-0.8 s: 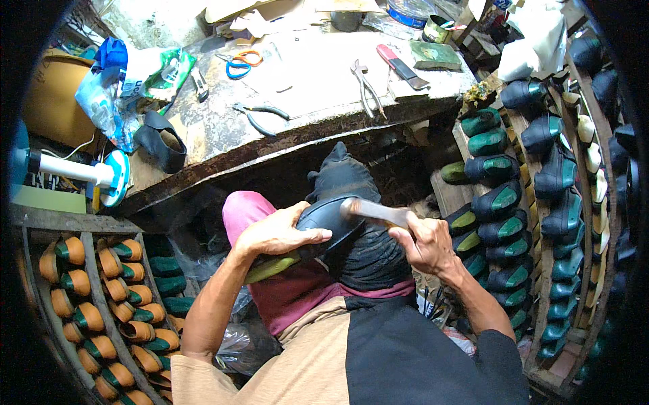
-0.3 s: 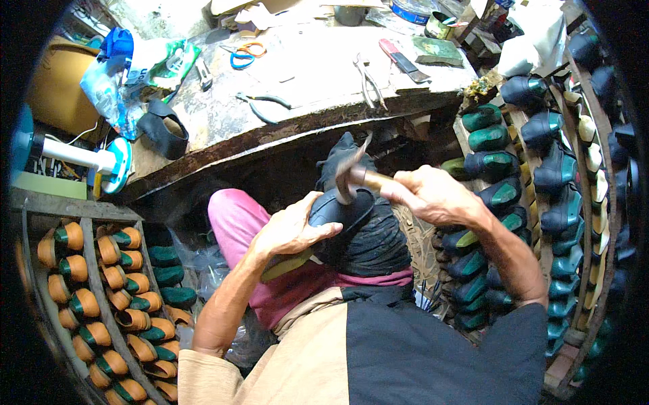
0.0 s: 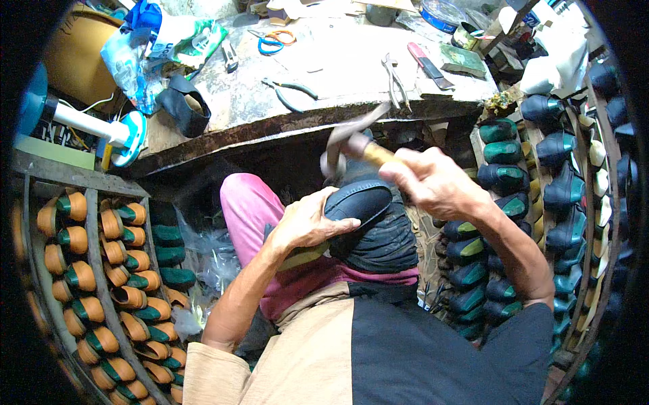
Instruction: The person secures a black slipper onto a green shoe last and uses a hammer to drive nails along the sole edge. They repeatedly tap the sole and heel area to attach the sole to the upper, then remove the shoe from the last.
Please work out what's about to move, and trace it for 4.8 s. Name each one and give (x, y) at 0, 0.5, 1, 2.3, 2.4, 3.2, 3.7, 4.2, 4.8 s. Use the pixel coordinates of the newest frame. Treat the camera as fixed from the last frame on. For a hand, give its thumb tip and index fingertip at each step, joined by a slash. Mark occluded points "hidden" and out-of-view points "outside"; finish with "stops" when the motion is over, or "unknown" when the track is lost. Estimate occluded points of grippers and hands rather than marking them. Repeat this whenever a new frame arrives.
wooden-handled claw hammer: (375, 154) (382, 178) (393, 174) (363, 107) (369, 132) (384, 152) (383, 164) (355, 114) (290, 85)
left hand: (358, 226)/(339, 198) (355, 221)/(338, 189) (342, 192)/(334, 171) (356, 183)/(341, 161) (354, 183)/(342, 163) (339, 179)/(336, 170) (340, 182)/(329, 169) (339, 176)/(334, 162) (352, 218)/(310, 183)
right hand: (382, 175)/(402, 181) (393, 191)/(410, 193) (397, 194)/(410, 196) (375, 123)/(395, 138) (377, 139)/(401, 152) (386, 163)/(398, 177) (380, 179)/(386, 186) (355, 135)/(362, 126) (304, 97)/(295, 73)

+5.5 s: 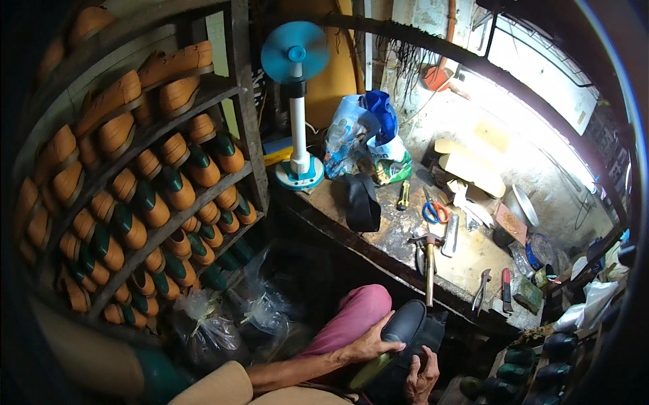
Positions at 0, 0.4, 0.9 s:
black slipper on green shoe last: (393, 339) (381, 363) (383, 349)
left hand: (403, 346)/(396, 313) (399, 335)/(385, 331) (395, 345)/(374, 328)
right hand: (415, 357)/(423, 346) (400, 362)/(404, 343) (408, 340)/(389, 343)

